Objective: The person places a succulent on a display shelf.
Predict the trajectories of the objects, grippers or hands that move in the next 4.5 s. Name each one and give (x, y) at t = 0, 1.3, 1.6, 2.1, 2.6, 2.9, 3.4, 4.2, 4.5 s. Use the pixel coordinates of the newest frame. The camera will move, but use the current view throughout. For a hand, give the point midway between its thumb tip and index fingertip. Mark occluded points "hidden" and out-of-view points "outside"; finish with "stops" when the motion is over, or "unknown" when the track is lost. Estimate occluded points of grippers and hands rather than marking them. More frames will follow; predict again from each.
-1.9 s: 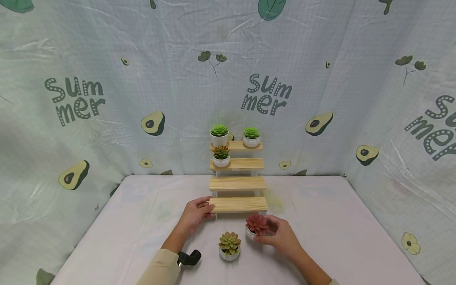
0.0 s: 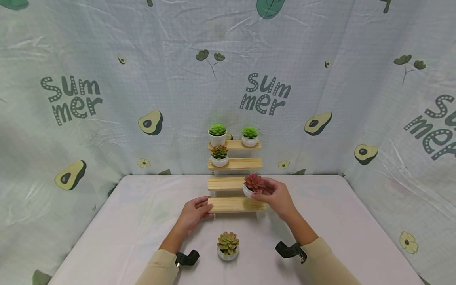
red succulent in white pot: (253, 186) (252, 166) (253, 163) (251, 158) stops
right hand: (250, 187) (249, 167) (249, 163) (248, 158) (246, 156) (247, 156) (253, 162) (237, 220) (230, 239)

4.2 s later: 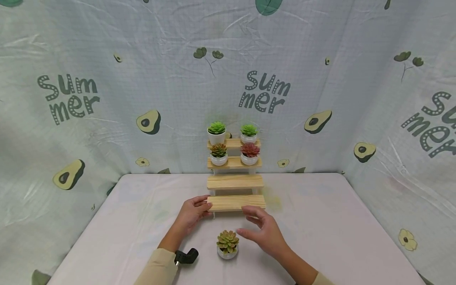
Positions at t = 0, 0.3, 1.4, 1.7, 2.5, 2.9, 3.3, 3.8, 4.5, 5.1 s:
yellow-green succulent in white pot: (227, 245) (227, 245) (227, 245) (227, 241) (226, 223) (225, 214) (225, 202) (225, 191) (221, 182) (219, 177)
right hand: (237, 218) (230, 238) (222, 244) (222, 242) (222, 223) (221, 214) (222, 202) (221, 191) (218, 181) (216, 178)

